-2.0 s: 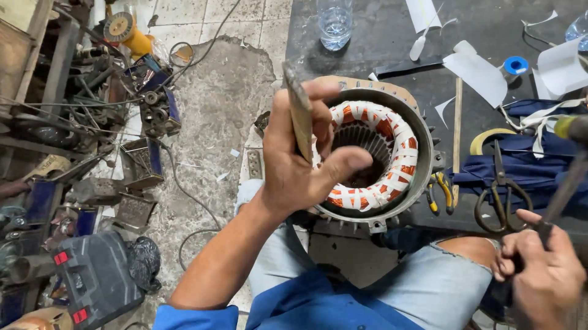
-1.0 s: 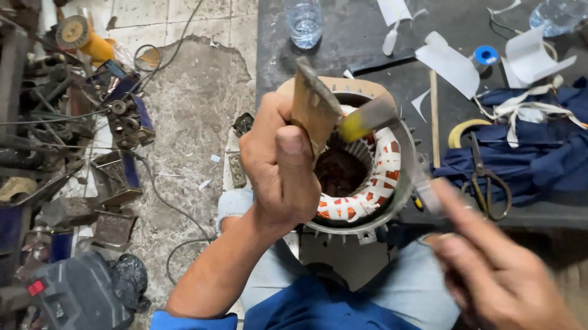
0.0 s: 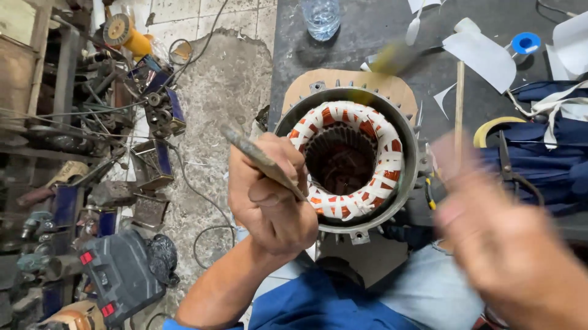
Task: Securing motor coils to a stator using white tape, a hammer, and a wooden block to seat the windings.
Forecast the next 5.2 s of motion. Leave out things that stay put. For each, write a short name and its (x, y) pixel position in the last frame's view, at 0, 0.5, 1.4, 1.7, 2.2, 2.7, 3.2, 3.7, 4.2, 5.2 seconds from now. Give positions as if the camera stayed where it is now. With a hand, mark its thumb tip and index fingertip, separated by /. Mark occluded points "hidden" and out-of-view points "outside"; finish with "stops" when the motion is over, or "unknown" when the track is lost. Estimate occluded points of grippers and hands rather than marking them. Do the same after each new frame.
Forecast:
flat wooden block: (265, 167) (289, 164) (290, 166) (299, 160) (313, 148) (331, 155) (346, 147) (352, 149) (376, 165) (374, 153)
hammer with yellow tip: (432, 115) (470, 127) (435, 105) (421, 96) (400, 150) (423, 176) outside (535, 86) outside hidden
left hand: (258, 184)/(292, 182) (282, 178)/(308, 174) (299, 200)/(304, 180) (308, 198)/(308, 173) (316, 186)/(315, 159) (379, 180)/(328, 168) (375, 160)/(337, 169) (376, 167)/(336, 168) (403, 203)/(385, 117) (384, 191)/(363, 121)
right hand: (451, 232)/(419, 203) (478, 207)/(459, 142) unknown

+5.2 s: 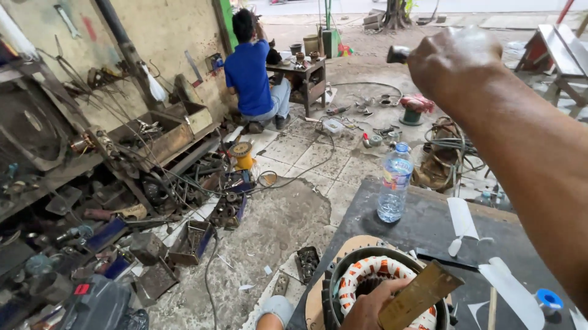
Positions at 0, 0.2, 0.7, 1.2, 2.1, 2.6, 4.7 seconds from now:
flat wooden block: (418, 297) (411, 295) (430, 308) (429, 297) (347, 310) (366, 276) (388, 259)
hammer with yellow tip: (404, 56) (346, 47) (512, 136) outside outside (451, 290) outside
left hand: (422, 321)/(412, 276) (424, 322)/(409, 278) outside/(423, 286) outside/(414, 272) outside/(388, 326) (404, 299)/(406, 301) (413, 274)/(402, 271)
right hand: (438, 70)/(450, 77) (374, 60)/(393, 71) (555, 195)/(539, 148) outside outside outside/(463, 299) outside

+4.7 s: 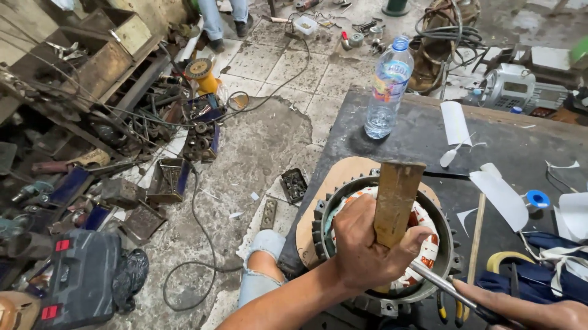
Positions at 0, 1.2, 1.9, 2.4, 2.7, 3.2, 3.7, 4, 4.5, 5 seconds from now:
flat wooden block: (395, 209) (396, 188) (292, 214) (378, 207) (380, 202) (351, 179) (359, 163) (330, 209) (303, 149) (317, 147)
hammer with yellow tip: (446, 287) (469, 231) (492, 304) (420, 299) (418, 283) (501, 308) (454, 285) (441, 272) (455, 322) (442, 315)
motor stator with taped coils: (386, 240) (386, 240) (386, 240) (386, 240) (386, 240) (386, 240) (388, 230) (389, 219) (397, 199) (401, 196)
left hand: (431, 229)/(413, 221) (435, 219)/(410, 212) (341, 221)/(326, 216) (382, 226)/(381, 211) (382, 218)/(371, 212) (366, 197)/(377, 181) (370, 192)/(375, 184) (357, 194)/(360, 176) (341, 150)/(319, 153) (361, 146)/(328, 167)
right hand: (488, 328)/(454, 277) (519, 304)/(485, 248) outside/(514, 328) outside/(444, 309) outside/(445, 300) outside/(501, 329) outside/(457, 300) (424, 306)/(445, 284) outside outside

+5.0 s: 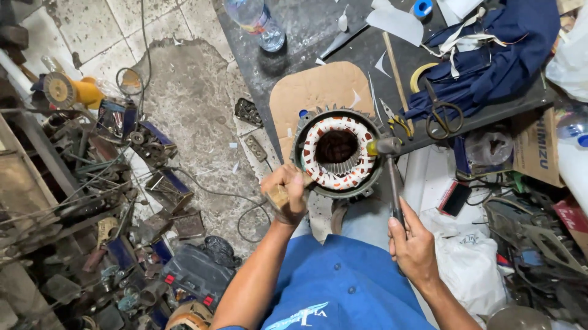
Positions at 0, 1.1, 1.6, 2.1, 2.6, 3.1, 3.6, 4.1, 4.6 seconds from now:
flat wooden block: (279, 195) (303, 166) (311, 159) (314, 155) (284, 181) (307, 164) (289, 163) (319, 159) (331, 153)
hammer with yellow tip: (395, 188) (350, 192) (343, 189) (352, 189) (364, 192) (384, 187) (376, 203) (411, 209) (359, 196)
motor stator with taped coils: (337, 152) (350, 146) (348, 143) (346, 145) (342, 153) (344, 154) (342, 161) (364, 153) (358, 160)
left hand: (299, 175)/(293, 196) (329, 150)/(313, 170) (328, 147)/(313, 169) (329, 140)/(314, 162) (308, 162)/(292, 181) (326, 149)/(313, 169) (310, 152)/(298, 165) (345, 151)/(319, 160) (347, 150)/(323, 160)
right hand: (392, 224)/(400, 200) (356, 224)/(363, 198) (351, 222)/(358, 196) (361, 224)/(367, 197) (365, 229)/(374, 201) (361, 230)/(372, 201) (369, 243)/(383, 217) (360, 227)/(386, 208) (344, 226)/(359, 209)

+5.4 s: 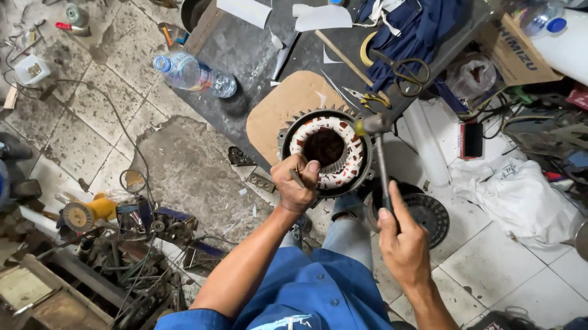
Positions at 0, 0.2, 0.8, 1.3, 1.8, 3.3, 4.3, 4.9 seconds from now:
flat wooden block: (298, 179) (302, 176) (266, 167) (308, 156) (317, 147) (265, 177) (290, 224) (288, 194)
hammer with yellow tip: (383, 170) (337, 196) (391, 182) (362, 188) (355, 187) (369, 193) (383, 189) (344, 189)
motor stator with taped coils: (326, 151) (326, 152) (332, 150) (340, 155) (339, 155) (326, 151) (312, 148) (320, 139)
left hand: (313, 163)/(300, 182) (317, 156)/(303, 177) (287, 149)/(285, 167) (326, 146)/(306, 159) (334, 147)/(310, 160) (292, 162)/(276, 178) (320, 240)/(297, 227) (315, 205)/(295, 194)
right hand: (384, 214)/(396, 185) (354, 224)/(362, 199) (383, 224)/(392, 195) (341, 227)/(351, 206) (336, 222)/(348, 203) (353, 230)/(370, 207) (372, 232)/(389, 206) (349, 222)/(355, 199)

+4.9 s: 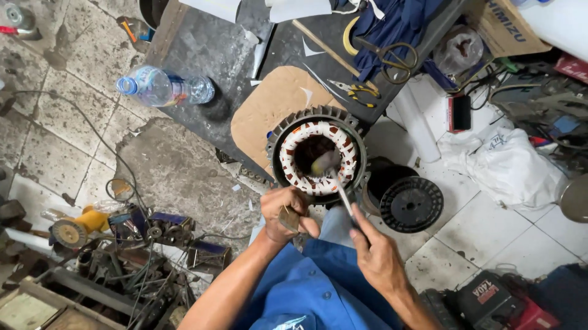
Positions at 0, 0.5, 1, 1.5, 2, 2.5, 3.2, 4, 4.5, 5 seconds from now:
flat wooden block: (289, 218) (284, 214) (288, 230) (314, 229) (306, 234) (355, 229) (348, 223) (339, 221) (339, 224) (347, 219)
hammer with yellow tip: (344, 196) (327, 195) (333, 201) (370, 166) (360, 191) (378, 171) (359, 172) (342, 170) (342, 178) (349, 171)
motor stator with taped coils: (317, 156) (315, 157) (316, 165) (308, 167) (300, 183) (292, 181) (293, 169) (284, 169) stops
left hand: (319, 231)/(296, 215) (316, 225)/(296, 210) (319, 240)/(300, 223) (343, 227)/(325, 223) (330, 227)/(324, 229) (373, 224)/(360, 222) (351, 219)/(360, 213) (342, 220)/(353, 216) (343, 223)/(353, 220) (352, 223)/(362, 217)
right hand: (353, 231)/(356, 205) (338, 228)/(342, 201) (347, 231)/(346, 203) (388, 212)/(389, 178) (389, 220)/(378, 190) (407, 202)/(397, 167) (391, 194)/(373, 168) (381, 207)/(362, 173) (376, 214)/(361, 176) (390, 206)/(366, 170)

